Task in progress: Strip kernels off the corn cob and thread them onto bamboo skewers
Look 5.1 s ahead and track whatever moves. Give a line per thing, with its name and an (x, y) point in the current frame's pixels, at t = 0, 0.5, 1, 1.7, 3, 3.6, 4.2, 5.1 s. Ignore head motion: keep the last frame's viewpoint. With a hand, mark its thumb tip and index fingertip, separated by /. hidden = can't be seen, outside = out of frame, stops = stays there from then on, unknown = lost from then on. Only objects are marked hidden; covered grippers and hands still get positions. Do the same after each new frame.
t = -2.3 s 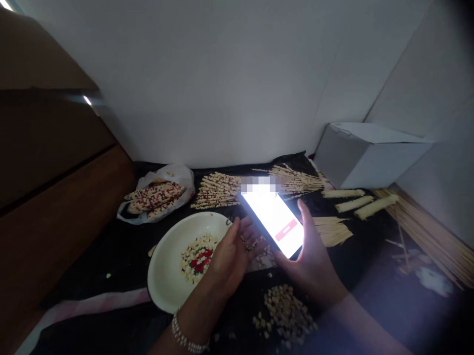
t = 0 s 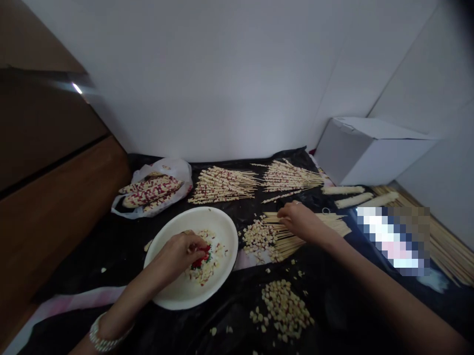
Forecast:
bamboo skewer: hidden hidden (307, 217) (254, 209) (244, 230) (252, 234) (250, 235) (225, 250)
handful of corn kernels: hidden hidden hidden hidden hidden hidden (190, 276) (176, 239)
left hand: (205, 250)/(207, 252) (214, 258)/(219, 255) unknown
right hand: (279, 219)/(278, 217) (277, 226)/(276, 215) (269, 216)/(268, 206) (211, 209)/(215, 216) (216, 214)/(217, 215) (222, 221)/(222, 219) (221, 220)/(221, 219) (200, 226)/(196, 225)

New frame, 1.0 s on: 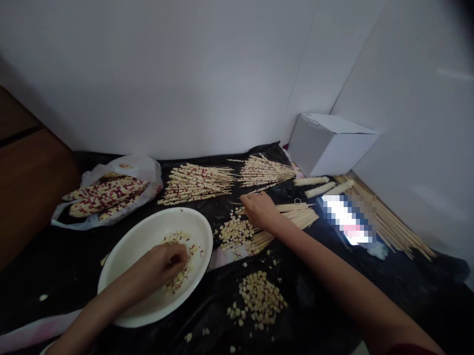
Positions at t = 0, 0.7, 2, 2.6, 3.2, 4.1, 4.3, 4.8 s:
bamboo skewer: (277, 210) (220, 208) (211, 231) (223, 234) (222, 235) (185, 257) (185, 263) (188, 262)
handful of corn kernels: hidden hidden hidden hidden (151, 291) (132, 251) (135, 250) (137, 253)
right hand: (241, 213)/(241, 203) (172, 213)/(177, 219) (180, 218)/(182, 218) (190, 224)/(191, 221) (189, 223)/(191, 222) (155, 234)/(153, 233) (150, 248)/(146, 248) (152, 248)/(148, 250)

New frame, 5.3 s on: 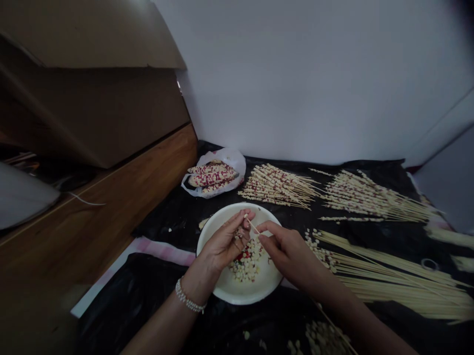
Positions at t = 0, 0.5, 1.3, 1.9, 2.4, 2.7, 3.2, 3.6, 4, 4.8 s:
bamboo skewer: (293, 276) (294, 277) (295, 277) (301, 270) (300, 270) (300, 270) (297, 273) (297, 273) (297, 273) (294, 275)
left hand: (245, 214)/(250, 211) (246, 215)/(248, 212) (252, 216)/(254, 216) (251, 226)/(253, 211) (253, 222)/(250, 207) (250, 221)/(249, 208) (253, 222)/(249, 209) (250, 219)/(248, 209) (250, 219)/(248, 211) (243, 212)/(247, 209)
right hand: (260, 238)/(251, 238) (260, 237)/(256, 241) (260, 235)/(259, 241) (266, 228)/(265, 233) (265, 232)/(261, 238) (264, 232)/(259, 236) (263, 234)/(261, 241) (263, 236)/(260, 242) (264, 235)/(261, 242) (261, 234)/(255, 238)

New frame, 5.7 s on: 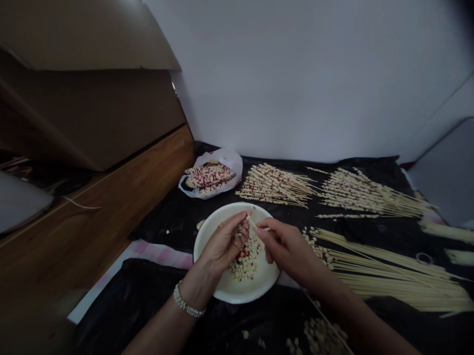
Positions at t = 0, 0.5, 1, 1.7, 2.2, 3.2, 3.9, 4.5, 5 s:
bamboo skewer: (291, 274) (274, 238) (272, 228) (289, 229) (302, 234) (301, 236) (299, 236) (299, 239) (299, 240)
left hand: (248, 217)/(249, 215) (244, 214)/(245, 213) (245, 212)/(245, 210) (249, 217)/(250, 214) (251, 227)/(252, 213) (248, 222)/(248, 211) (246, 220)/(246, 214) (244, 222)/(241, 211) (243, 220)/(241, 209)
right hand: (259, 233)/(256, 241) (268, 236)/(274, 253) (276, 238)/(287, 257) (278, 234)/(281, 230) (279, 226)/(277, 238) (276, 228)/(273, 236) (276, 229)/(273, 236) (280, 233)/(274, 243) (278, 233)/(274, 243)

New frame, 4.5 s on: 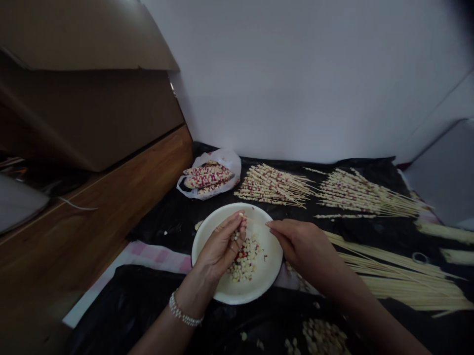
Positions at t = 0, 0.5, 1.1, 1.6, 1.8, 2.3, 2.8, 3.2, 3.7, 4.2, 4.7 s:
bamboo skewer: (296, 239) (296, 240) (296, 242) (296, 248) (296, 249) (296, 250) (292, 252) (299, 245) stops
handful of corn kernels: (236, 237) (235, 235) (235, 236) (235, 236) (237, 235) (239, 236) (249, 242) (244, 237) (239, 238) stops
left hand: (242, 222)/(238, 211) (241, 220)/(239, 209) (240, 221)/(238, 211) (241, 219)/(239, 213) (239, 216)/(240, 214) (242, 220)/(242, 214) (253, 224)/(255, 224) (251, 233)/(253, 217) (239, 220)/(243, 216) (238, 221)/(244, 216) (241, 225)/(239, 212)

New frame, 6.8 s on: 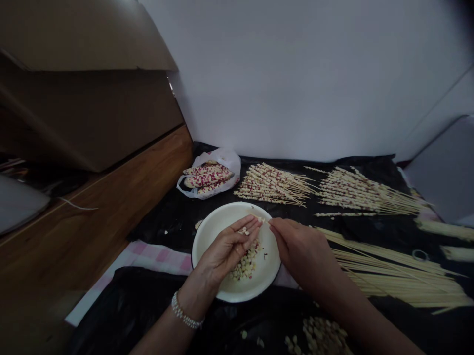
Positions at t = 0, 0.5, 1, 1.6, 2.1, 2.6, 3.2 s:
handful of corn kernels: (244, 234) (238, 239) (236, 239) (235, 239) (235, 239) (237, 237) (244, 237)
left hand: (250, 239)/(251, 216) (245, 224)/(246, 217) (241, 222)/(240, 212) (238, 223)/(236, 211) (239, 223)/(238, 213) (241, 220)/(241, 214) (247, 223)/(252, 219)
right hand: (277, 231)/(271, 234) (281, 233)/(271, 234) (282, 238)/(274, 243) (282, 240)/(273, 244) (279, 240)/(272, 246) (278, 240)/(270, 246) (274, 237)/(268, 241)

